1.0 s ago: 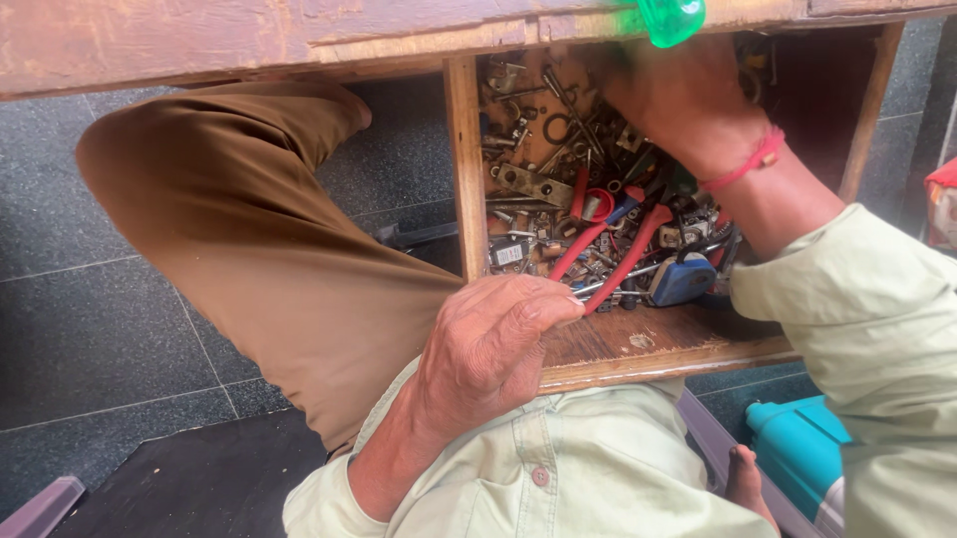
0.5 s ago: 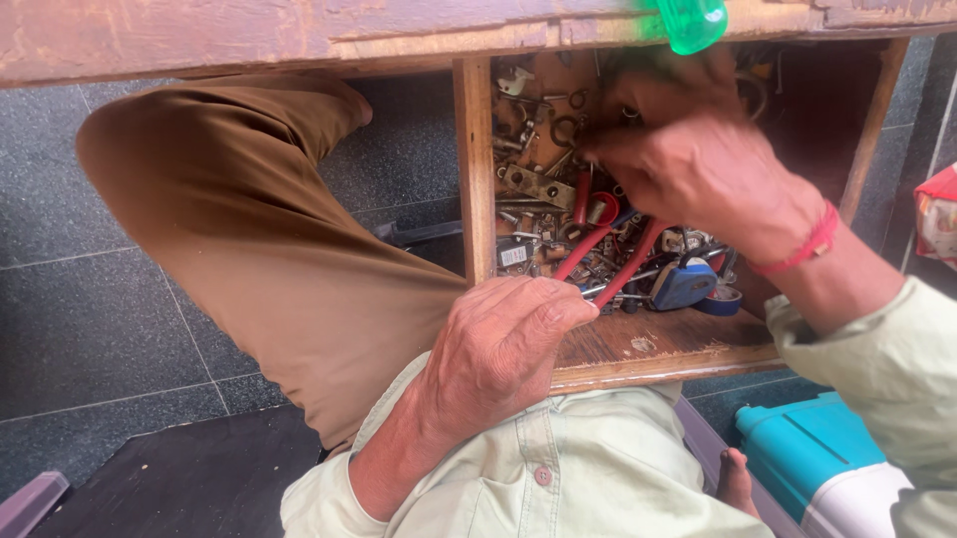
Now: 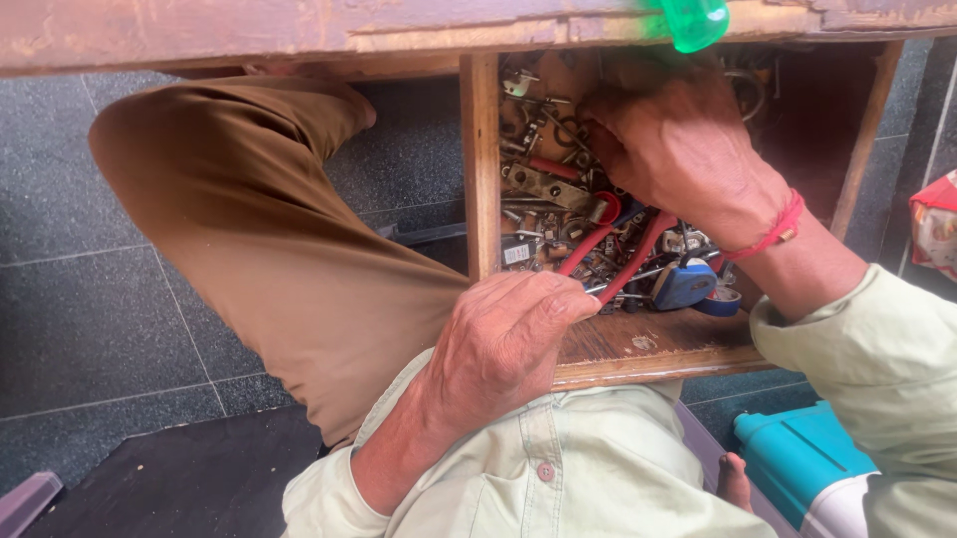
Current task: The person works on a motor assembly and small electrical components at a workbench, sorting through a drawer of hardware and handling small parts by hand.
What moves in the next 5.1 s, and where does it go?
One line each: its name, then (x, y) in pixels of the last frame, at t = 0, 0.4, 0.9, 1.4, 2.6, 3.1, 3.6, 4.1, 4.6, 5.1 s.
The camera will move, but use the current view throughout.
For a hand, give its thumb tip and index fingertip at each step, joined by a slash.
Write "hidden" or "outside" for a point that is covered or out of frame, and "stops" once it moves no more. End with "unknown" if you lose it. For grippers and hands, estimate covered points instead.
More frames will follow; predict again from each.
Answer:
small metal screw: hidden hidden (594, 234) (362, 182) (377, 169) stops
small metal bolt: hidden (635, 111) (681, 163) hidden hidden hidden hidden hidden hidden hidden
left hand: (559, 319)/(584, 302) (564, 315)/(587, 304) (585, 239)/(588, 226) (369, 189)/(362, 181) (384, 177)/(378, 172) stops
right hand: (599, 136)/(587, 112) (674, 111)/(656, 95) (715, 165)/(711, 161) (669, 133)/(653, 118) (538, 129)/(516, 113) (539, 129)/(509, 117) (544, 99)/(523, 81) (512, 109)/(498, 93) (523, 133)/(511, 113) (599, 69)/(605, 58)

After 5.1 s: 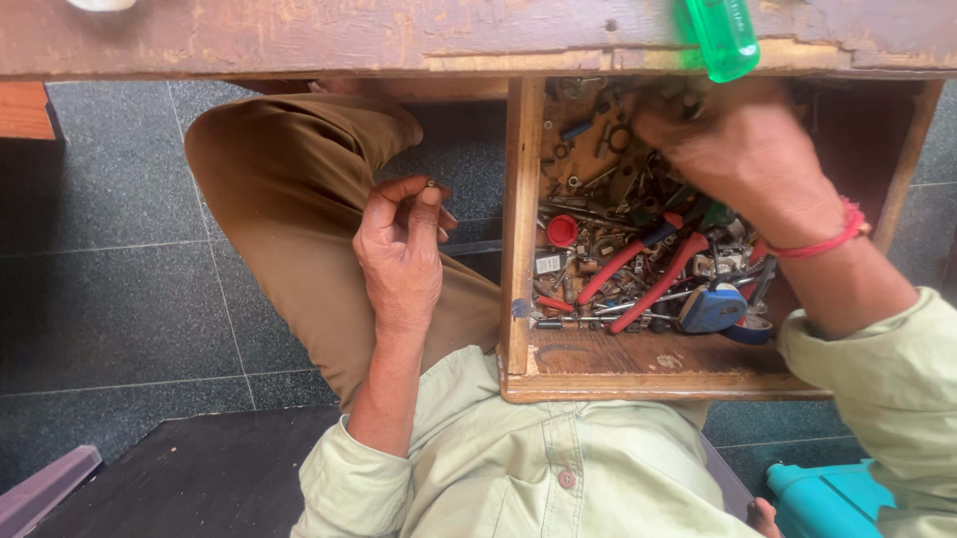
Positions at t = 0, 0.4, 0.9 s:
right hand: (641, 103)/(648, 93) (573, 130)/(560, 117) (579, 136)/(572, 121)

